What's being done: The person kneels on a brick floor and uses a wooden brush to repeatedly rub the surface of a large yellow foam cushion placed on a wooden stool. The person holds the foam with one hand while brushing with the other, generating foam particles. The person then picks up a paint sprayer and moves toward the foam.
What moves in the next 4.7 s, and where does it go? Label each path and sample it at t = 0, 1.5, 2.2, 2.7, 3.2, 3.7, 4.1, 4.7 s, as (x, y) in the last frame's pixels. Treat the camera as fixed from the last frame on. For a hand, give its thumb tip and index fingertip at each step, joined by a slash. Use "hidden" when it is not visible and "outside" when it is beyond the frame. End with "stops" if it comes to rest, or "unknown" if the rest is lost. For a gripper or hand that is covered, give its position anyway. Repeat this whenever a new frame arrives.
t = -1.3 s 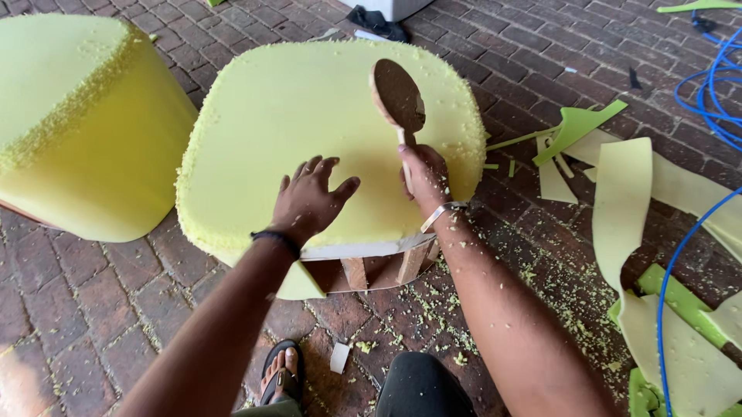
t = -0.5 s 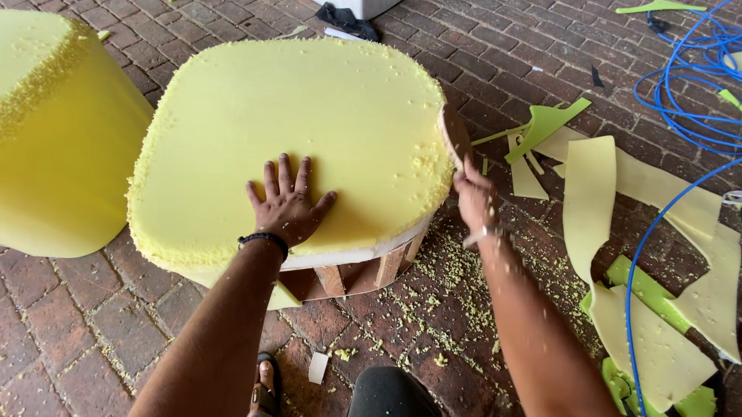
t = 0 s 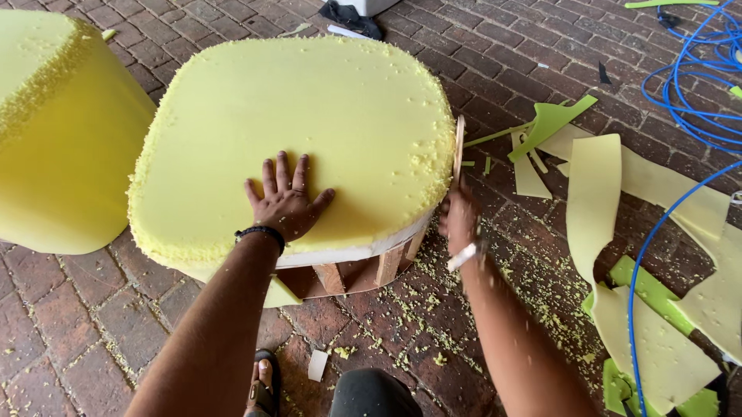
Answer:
wooden paddle brush: (459, 156) (431, 232) (456, 251) (455, 190) (467, 179) (467, 172) (460, 170) (476, 174)
yellow foam-topped wooden stool: (292, 156) (265, 160) (291, 159) (297, 150) (306, 147) (293, 151) (288, 150) (294, 148)
left hand: (334, 194)/(303, 157) (335, 202)/(308, 162) (388, 227)/(397, 183) (360, 180)/(344, 136) (358, 182)/(343, 139) (354, 185)/(340, 139) (355, 183)/(339, 139) (356, 179)/(341, 137)
right hand: (451, 194)/(443, 199) (417, 269)/(438, 247) (436, 295)/(462, 276) (445, 228)/(465, 214) (453, 217)/(471, 199) (455, 209)/(469, 197) (453, 206)/(468, 193) (459, 201)/(455, 211)

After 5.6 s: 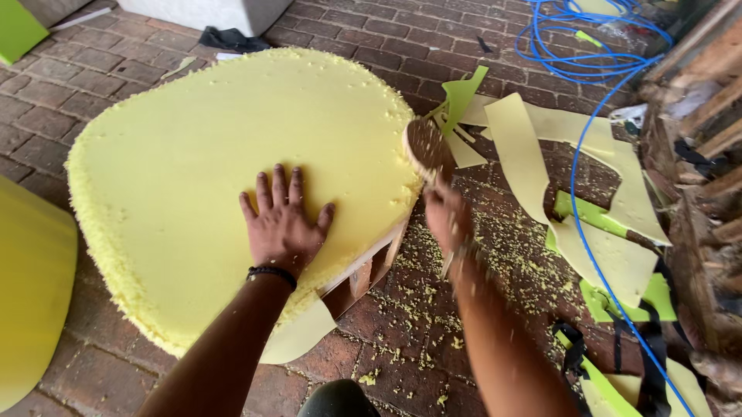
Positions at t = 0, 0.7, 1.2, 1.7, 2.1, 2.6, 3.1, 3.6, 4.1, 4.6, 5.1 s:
wooden paddle brush: (430, 156) (430, 156) (439, 176) (407, 252) (441, 232) (452, 221) (448, 222) (466, 218) (429, 138) (418, 116) (415, 203)
yellow foam-topped wooden stool: (243, 195) (247, 186) (252, 190) (253, 188) (255, 185) (254, 186) (252, 187) (252, 188) (247, 189) (251, 193) (246, 188)
right hand: (432, 189)/(431, 189) (432, 190)/(429, 198) (441, 203)/(429, 208) (398, 271)/(406, 263) (430, 265)/(425, 261) (456, 259)/(430, 257) (456, 264)/(429, 269) (453, 254)/(452, 234) (435, 170)/(435, 164) (424, 142)/(425, 151) (410, 235)/(420, 219)

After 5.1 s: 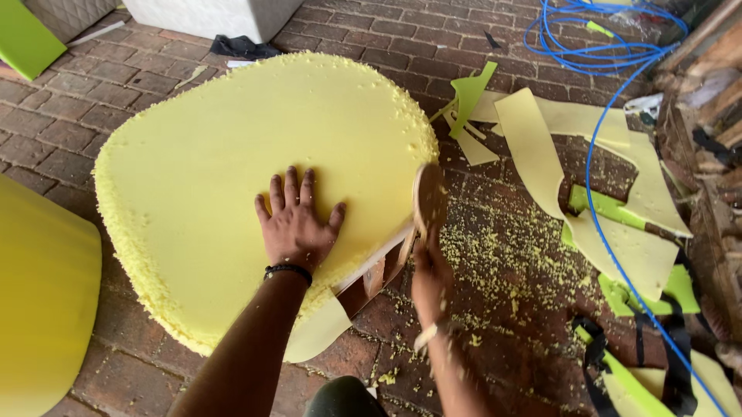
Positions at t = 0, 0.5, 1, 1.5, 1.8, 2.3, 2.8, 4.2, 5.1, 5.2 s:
wooden paddle brush: (429, 206) (429, 202) (429, 186) (423, 238) (472, 231) (442, 210) (448, 177) (451, 190) (450, 209) (450, 173)
yellow foam-topped wooden stool: (264, 197) (258, 205) (270, 199) (263, 198) (278, 197) (297, 198) (290, 191) (280, 200) (287, 203) (275, 204)
left hand: (341, 203)/(306, 167) (342, 207)/(306, 171) (341, 208)/(304, 173) (338, 281)/(338, 211) (374, 266)/(386, 209) (396, 209)/(371, 165) (394, 210)/(372, 167) (395, 215)/(373, 171) stops
right hand: (425, 238)/(434, 222) (421, 241)/(419, 238) (418, 230)/(431, 210) (411, 279)/(414, 265) (454, 279)/(459, 262) (443, 241)/(456, 217) (449, 213)/(454, 194) (447, 221)/(449, 211) (443, 239)/(451, 222) (448, 212)/(447, 207)

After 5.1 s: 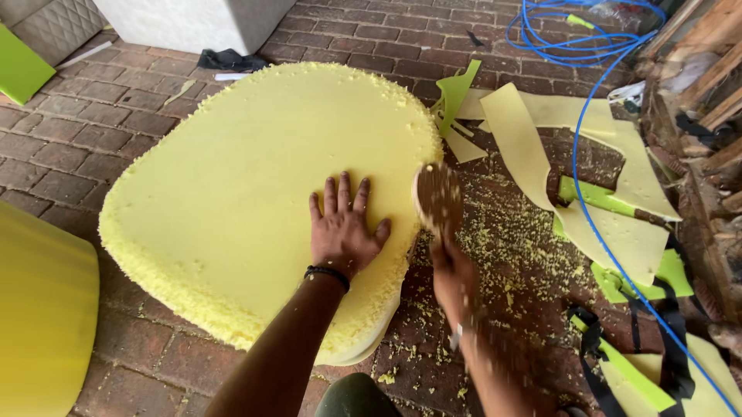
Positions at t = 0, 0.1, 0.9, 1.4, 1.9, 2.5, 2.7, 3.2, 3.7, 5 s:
wooden paddle brush: (439, 206) (438, 171) (436, 212) (446, 196) (438, 204) (431, 248) (442, 195) (429, 213) (436, 196) (424, 238)
left hand: (386, 218)/(360, 176) (386, 219)/(360, 176) (388, 216)/(363, 173) (389, 215)/(363, 172) (387, 215)/(361, 172) (384, 217)/(362, 179) (384, 219)/(364, 182) (376, 219)/(361, 184) (376, 217)/(362, 182) (366, 217)/(362, 185)
right hand: (434, 237)/(441, 220) (437, 210)/(437, 205) (440, 245)/(447, 225) (445, 226)/(436, 225) (435, 235)/(435, 230) (427, 285)/(428, 276) (435, 242)/(430, 239) (423, 260)/(421, 257) (423, 245)/(422, 241) (422, 283)/(414, 294)

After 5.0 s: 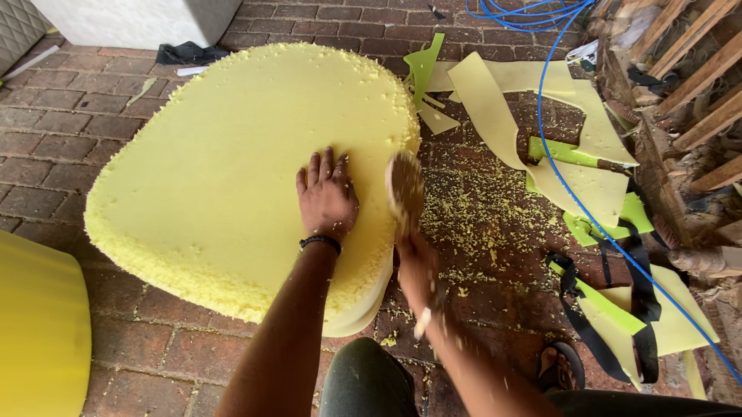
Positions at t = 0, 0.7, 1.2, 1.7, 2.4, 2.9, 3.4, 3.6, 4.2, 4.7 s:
wooden paddle brush: (405, 197) (412, 181) (420, 146) (419, 120) (412, 202) (402, 220) (388, 264) (395, 228) (463, 227) (425, 228)
yellow foam-topped wooden stool: (260, 185) (257, 184) (254, 185) (259, 182) (263, 184) (265, 186) (265, 184) (267, 184) (269, 179) (273, 174)
right hand: (407, 238)/(401, 250) (405, 227)/(399, 227) (414, 186)/(407, 195) (421, 156)/(413, 166) (409, 241)/(406, 253) (395, 271)/(391, 286) (382, 307)/(381, 307) (392, 278)/(387, 293) (444, 254)/(438, 255) (404, 259)/(403, 254)

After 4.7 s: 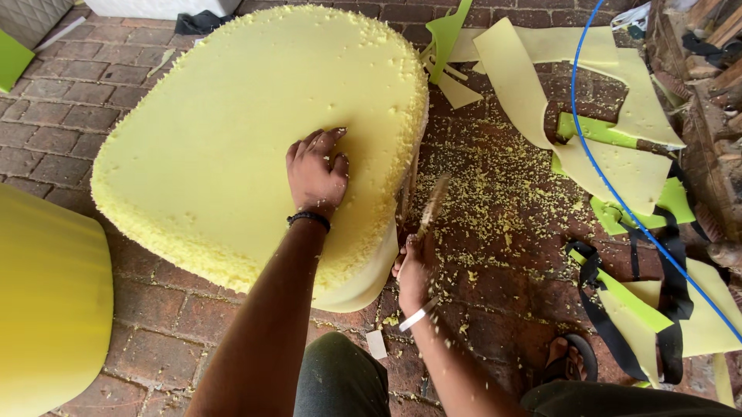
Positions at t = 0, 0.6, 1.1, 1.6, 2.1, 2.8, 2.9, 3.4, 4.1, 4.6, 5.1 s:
wooden paddle brush: (430, 212) (433, 221) (426, 201) (428, 200) (424, 199) (440, 148) (436, 196) (426, 213) (408, 195) (448, 165) (434, 136)
yellow foam-topped wooden stool: (267, 153) (268, 161) (268, 143) (268, 133) (268, 134) (269, 138) (268, 136) (266, 137) (266, 139) (267, 139) (291, 133)
left hand: (340, 159)/(343, 133) (315, 299)/(314, 216) (361, 226)/(340, 167) (330, 192)/(297, 146) (329, 191)/(296, 146) (333, 192)/(299, 146) (333, 191)/(299, 144) (334, 190)/(299, 145) (333, 190)/(299, 145) (334, 190)/(299, 144) (222, 144)/(193, 123)
right hand: (407, 243)/(405, 238) (418, 272)/(437, 244) (429, 240)/(441, 216) (434, 230)/(436, 211) (426, 235)/(433, 214) (441, 194)/(432, 203) (432, 229)/(427, 235) (427, 251)/(431, 230) (418, 246)/(428, 212) (449, 204)/(447, 198) (407, 196)/(425, 166)

